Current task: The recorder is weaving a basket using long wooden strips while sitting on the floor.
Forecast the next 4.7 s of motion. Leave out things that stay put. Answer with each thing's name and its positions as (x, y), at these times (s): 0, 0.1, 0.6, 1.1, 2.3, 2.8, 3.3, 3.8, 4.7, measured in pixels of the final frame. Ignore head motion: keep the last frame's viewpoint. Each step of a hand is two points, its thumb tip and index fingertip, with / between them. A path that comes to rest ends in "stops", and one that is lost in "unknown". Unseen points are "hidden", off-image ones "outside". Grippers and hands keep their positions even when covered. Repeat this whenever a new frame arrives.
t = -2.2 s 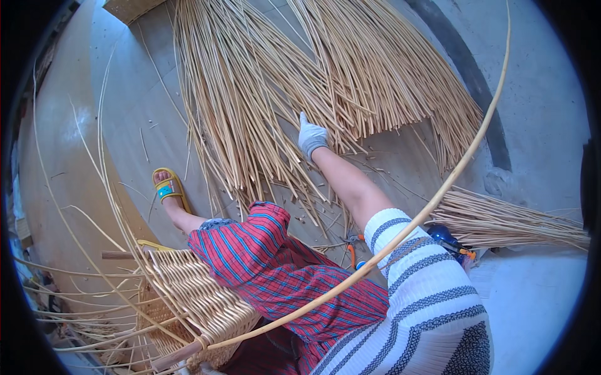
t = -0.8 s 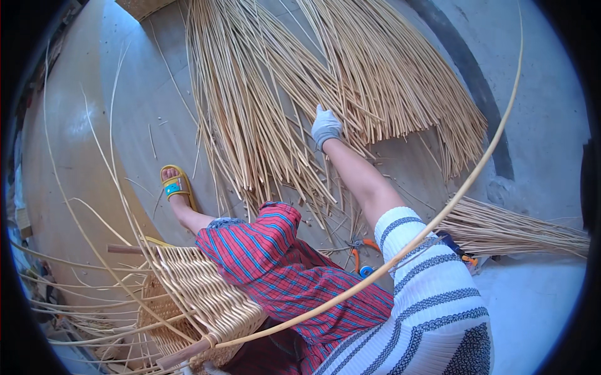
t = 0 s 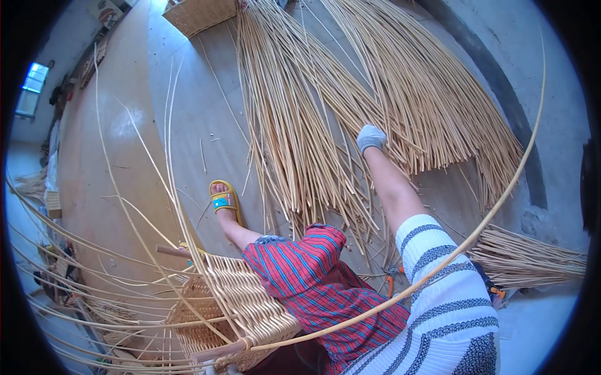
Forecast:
partly woven wicker basket: (235, 311) (235, 311) (232, 312) (229, 322) (228, 345) (233, 346) (235, 323) (230, 322) (226, 326)
small bunch of wicker strips: (349, 114) (351, 113) (324, 123) (371, 154) (312, 320) (317, 322) stops
left hand: (227, 372)/(206, 361) (228, 370)/(208, 358) (229, 364)/(209, 354) (236, 352)/(208, 348) outside (219, 363)/(204, 361) (214, 340)/(194, 337) (230, 333)/(211, 322) (221, 339)/(225, 339)
right hand: (365, 133)/(366, 134) (364, 133)/(365, 134) (337, 154)/(338, 148) (387, 193)/(383, 198) outside (285, 339)/(283, 333) (291, 320)/(295, 319) (276, 315)/(280, 311) (266, 359)/(249, 348)

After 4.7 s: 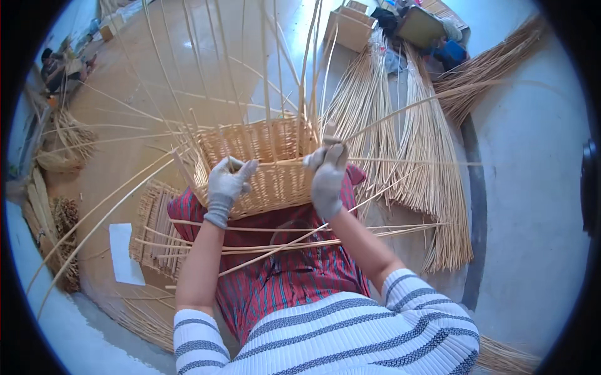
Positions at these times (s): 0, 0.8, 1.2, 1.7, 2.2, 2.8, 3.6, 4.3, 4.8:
long wicker strip: hidden hidden hidden (300, 213) (366, 160) (361, 147) (256, 118) (356, 152) (277, 86)
left hand: (256, 166)/(249, 174) (285, 154)/(279, 165) (292, 148)/(278, 149) (269, 227)/(265, 223) (197, 186)/(195, 179) (203, 185)/(199, 177) (231, 169)/(230, 172) (234, 162)/(228, 175) (263, 157)/(263, 165)
right hand: (334, 161)/(323, 153) (322, 120)/(327, 101) (356, 145)/(346, 148) (283, 253)/(275, 239) (320, 167)/(323, 164) (289, 160)/(293, 162) (249, 140)/(249, 120) (298, 154)/(295, 154) (282, 114)/(281, 91)

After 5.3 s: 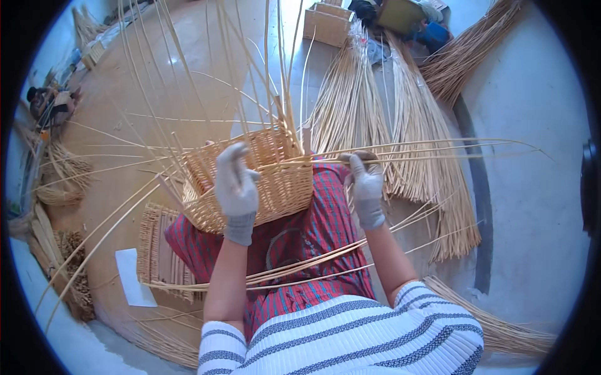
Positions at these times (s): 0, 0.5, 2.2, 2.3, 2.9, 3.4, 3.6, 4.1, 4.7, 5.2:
long wicker strip: (404, 150) (347, 138) hidden hidden hidden hidden hidden hidden hidden hidden
long wicker strip: hidden hidden (277, 310) (278, 310) (314, 163) (116, 119) (174, 140) (326, 159) (369, 141) (206, 90)
left hand: (251, 158)/(248, 153) (284, 163)/(282, 156) (166, 183)/(184, 182) (161, 175)/(187, 179) (151, 183)/(183, 183) (202, 191)/(193, 192) (197, 192)/(188, 195) (202, 192)/(190, 194) (198, 183)/(188, 180) (224, 180)/(218, 187)
right hand: (348, 158)/(347, 158) (323, 142)/(330, 136) (201, 279)/(195, 271) (202, 280)/(196, 272) (246, 182)/(255, 180) (178, 151)/(159, 121) (189, 183)/(189, 135) (272, 167)/(267, 164) (286, 167)/(290, 161) (217, 131)/(218, 100)

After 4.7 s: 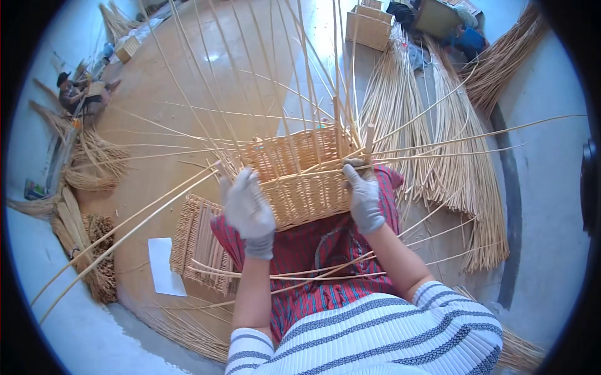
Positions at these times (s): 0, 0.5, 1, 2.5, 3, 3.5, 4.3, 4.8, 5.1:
partly woven wicker basket: (300, 178) (294, 178) (303, 178) (302, 145) (291, 165) (289, 173) (284, 177) (282, 173) (300, 169)
long wicker strip: (423, 147) (269, 85) (426, 148) hidden hidden hidden hidden hidden hidden
left hand: (258, 177)/(248, 173) (279, 175)/(273, 182) (277, 164)/(268, 169) (222, 134)/(230, 108) (262, 178)/(238, 159) (259, 166)/(243, 145) (259, 146)/(257, 146) (251, 151)/(249, 152) (277, 156)/(273, 159)
right hand: (343, 167)/(347, 161) (279, 126)/(280, 96) (366, 151)/(368, 145) (356, 127)/(353, 115) (326, 182)/(342, 151) (325, 135)/(313, 146) (278, 137)/(282, 133) (225, 125)/(217, 104) (338, 140)/(343, 137)

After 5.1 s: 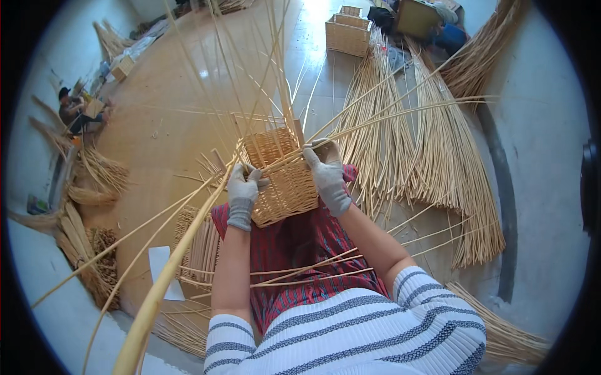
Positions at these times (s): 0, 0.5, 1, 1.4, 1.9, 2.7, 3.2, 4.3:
partly woven wicker basket: (277, 178) (277, 182) (272, 175) (277, 175) (259, 184) (264, 182) (273, 178) (279, 178)
left hand: (258, 169)/(255, 171) (256, 168)/(254, 173) (256, 164)/(245, 160) (288, 147)/(285, 153) (296, 159)/(275, 137) (276, 147)/(273, 139) (294, 98)/(286, 85) (266, 161)/(266, 145)
right hand: (306, 150)/(311, 147) (259, 124)/(255, 111) (340, 133)/(342, 131) (274, 91)/(269, 82) (328, 90)/(323, 90) (286, 134)/(281, 124) (281, 141)/(291, 136) (277, 154)/(294, 137)

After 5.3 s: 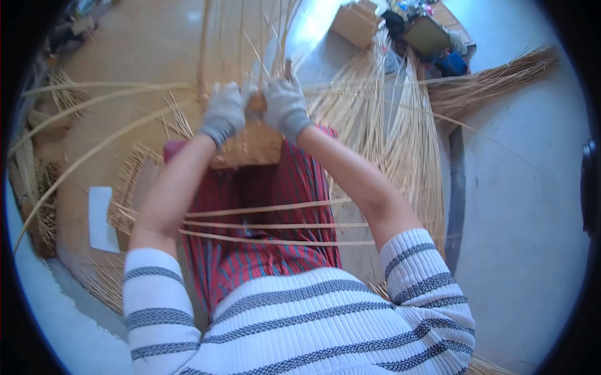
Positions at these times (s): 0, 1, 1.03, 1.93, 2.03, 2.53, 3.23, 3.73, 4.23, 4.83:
partly woven wicker basket: (246, 129) (255, 125) (258, 123) (252, 129) (251, 129) (249, 133) (245, 124) (240, 118) (249, 125) (252, 123)
left hand: (242, 109)/(252, 86) (221, 125)/(214, 105) (218, 128)/(214, 101) (233, 120)/(218, 102) (231, 119)/(217, 102) (224, 122)/(214, 112) (255, 115)/(250, 120) (247, 123)/(241, 116) (211, 141)/(204, 122) (210, 144)/(201, 135)
right hand: (258, 110)/(266, 83) (215, 156)/(215, 153) (216, 160)/(216, 157) (262, 130)/(262, 119) (254, 103)/(252, 93) (229, 72)/(233, 32) (284, 90)/(291, 77) (262, 123)/(260, 113) (220, 67)/(223, 61) (222, 79)/(216, 95)

